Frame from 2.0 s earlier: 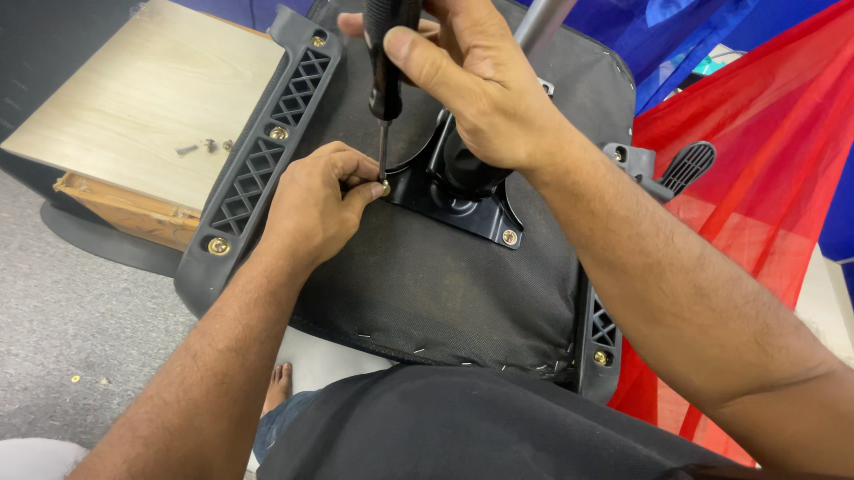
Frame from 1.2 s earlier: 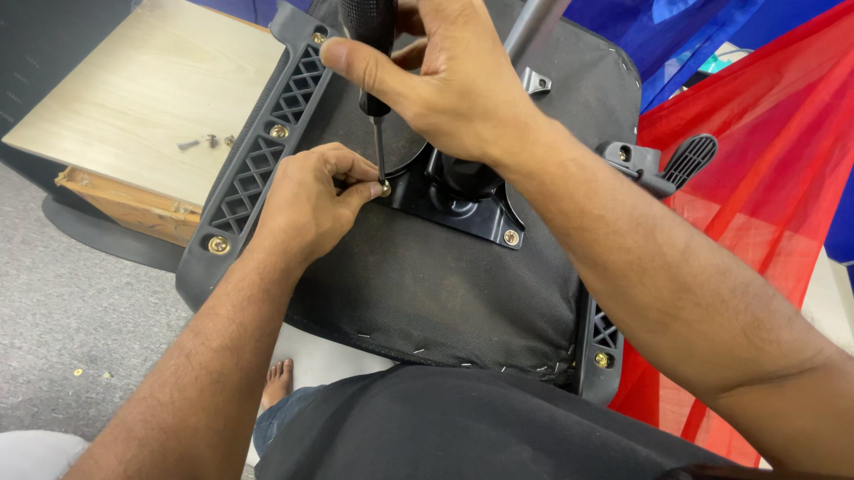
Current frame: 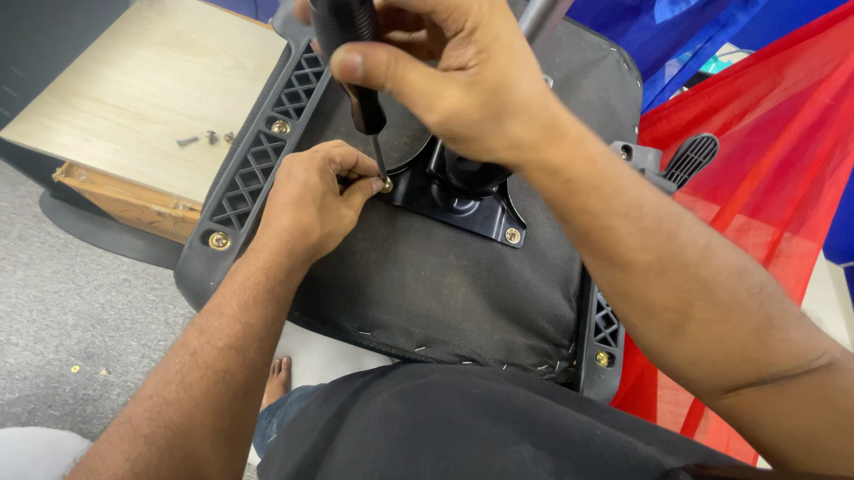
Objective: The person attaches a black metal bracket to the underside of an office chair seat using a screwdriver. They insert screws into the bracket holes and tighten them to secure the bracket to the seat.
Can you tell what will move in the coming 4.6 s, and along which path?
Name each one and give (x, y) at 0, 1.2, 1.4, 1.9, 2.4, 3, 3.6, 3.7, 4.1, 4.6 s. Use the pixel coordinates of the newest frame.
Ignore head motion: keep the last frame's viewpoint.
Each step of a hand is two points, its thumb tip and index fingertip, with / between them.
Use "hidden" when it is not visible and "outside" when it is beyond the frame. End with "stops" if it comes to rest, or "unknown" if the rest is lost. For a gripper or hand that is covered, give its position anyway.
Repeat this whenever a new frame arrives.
black-handled screwdriver: (360, 83) (400, 62) (394, 62) (393, 67) (414, 61) (386, 79) (381, 72) (404, 76) (400, 80) (398, 73)
left hand: (380, 183)/(377, 175) (382, 187)/(380, 176) (382, 185)/(381, 178) (381, 185)/(379, 179) (379, 186)/(378, 181) (386, 192)/(381, 168) (386, 188)/(384, 159) (386, 190)/(384, 160) (385, 193)/(384, 159) (387, 190)/(383, 170)
right hand: (346, 45)/(362, 14) (386, 24)/outside (399, 25)/outside (386, 12)/outside (389, 17)/outside (347, 33)/(357, 1) (367, 37)/outside (366, 27)/outside (358, 28)/outside (391, 29)/outside

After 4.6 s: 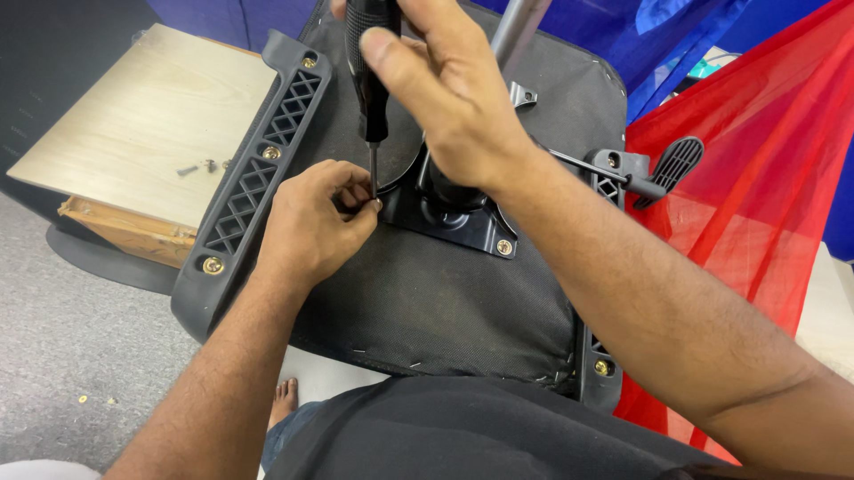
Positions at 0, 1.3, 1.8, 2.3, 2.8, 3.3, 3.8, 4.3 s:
black-handled screwdriver: (372, 93) (373, 89) (381, 90) (381, 91) (382, 89) (383, 93) (387, 94) (390, 91)
right hand: (363, 52)/(358, 3) (356, 56)/(355, 22) (355, 51)/(368, 23) (359, 53)/(369, 28) (364, 52)/(374, 31) (363, 57)/(373, 36) (367, 52)/(380, 34) (374, 45)/(385, 26)

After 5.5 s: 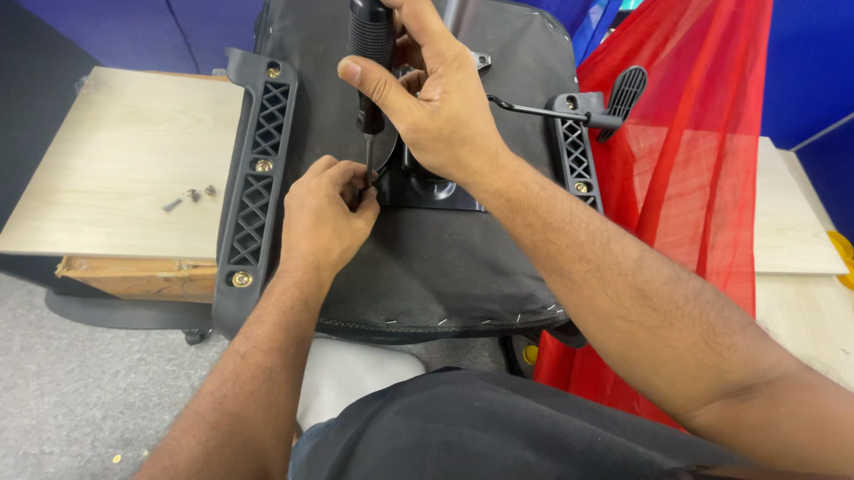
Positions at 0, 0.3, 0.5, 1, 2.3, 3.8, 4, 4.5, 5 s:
black-handled screwdriver: (371, 88) (340, 65) (334, 70) (313, 85) (318, 88) (312, 97) (292, 98) (323, 97) (331, 107)
left hand: (370, 194)/(368, 178) (365, 185)/(364, 172) (364, 188)/(366, 178) (350, 193)/(355, 181) (353, 200)/(362, 183) (357, 199)/(358, 190) stops
right hand: (347, 68)/outside (337, 35)/outside (318, 43)/outside (295, 56)/outside (325, 64)/outside (282, 67)/(267, 1) (279, 82)/(265, 15) (294, 63)/(298, 11) (301, 83)/(307, 13)

